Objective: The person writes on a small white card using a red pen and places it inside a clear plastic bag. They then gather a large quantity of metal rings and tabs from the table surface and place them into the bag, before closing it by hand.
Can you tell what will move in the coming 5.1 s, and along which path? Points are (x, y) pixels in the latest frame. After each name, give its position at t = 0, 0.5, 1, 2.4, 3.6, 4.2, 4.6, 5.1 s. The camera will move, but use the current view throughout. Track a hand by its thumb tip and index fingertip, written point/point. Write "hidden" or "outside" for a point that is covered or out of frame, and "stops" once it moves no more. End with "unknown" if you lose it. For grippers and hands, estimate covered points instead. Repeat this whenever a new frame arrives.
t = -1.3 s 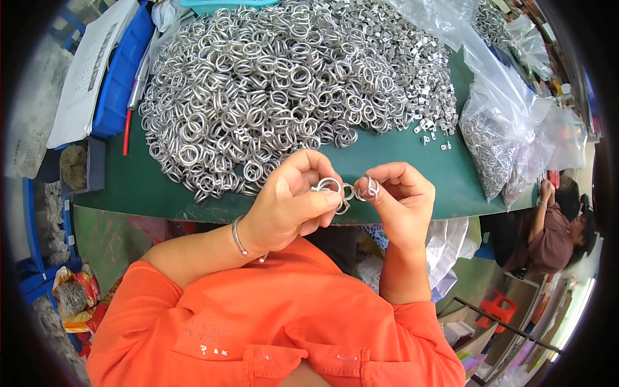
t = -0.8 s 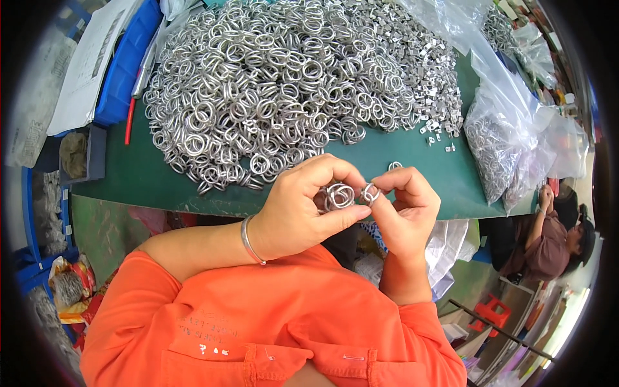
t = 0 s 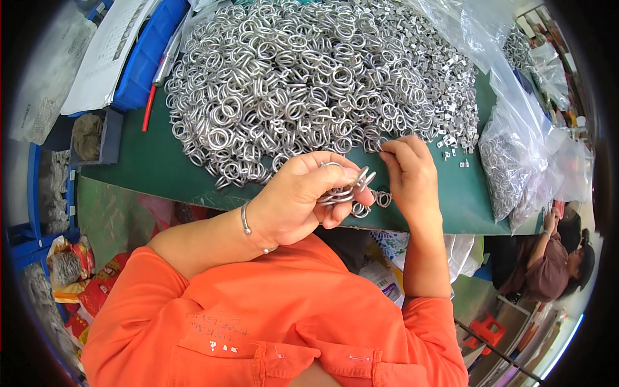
tangled silver metal rings: hidden hidden hidden hidden (410, 153) (407, 181) (401, 194) (398, 201)
left hand: (345, 168)/(359, 171) (333, 165)/(358, 179) (357, 185)/(357, 177) (370, 198)/(368, 191) (377, 204)/(386, 192) (397, 196)/(396, 183) (386, 211)/(388, 198) (382, 215)/(387, 206)
right hand: (388, 154)/(386, 145) (390, 187)/(390, 184) (391, 170)/(390, 163) (405, 163)/(408, 160) (418, 151)/(416, 139) (413, 183)/(415, 162) (397, 194)/(411, 178) (394, 201)/(409, 180)

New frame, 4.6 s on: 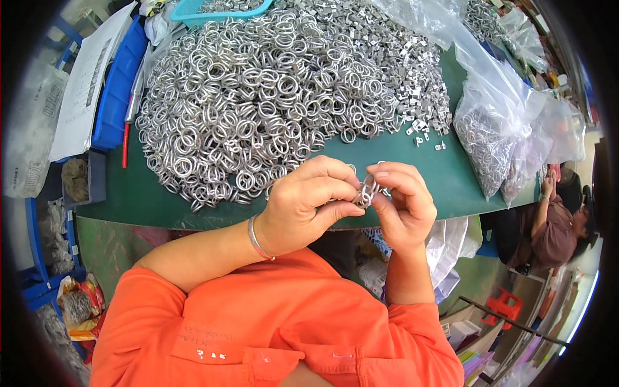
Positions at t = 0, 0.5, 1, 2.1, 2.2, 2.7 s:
small silver metal ring: hidden (382, 167) (382, 167) (389, 145) (386, 157) (384, 170)
left hand: (356, 209)/(354, 197) (353, 214)/(354, 205) (335, 178)/(349, 162) (363, 170)/(373, 148) (379, 167)/(382, 145) (369, 168)/(383, 159)
right hand: (366, 191)/(375, 173) (365, 198)/(375, 175) (352, 205)/(376, 180) (391, 145)/(391, 141) (395, 155)/(389, 149) (386, 181)/(392, 163)

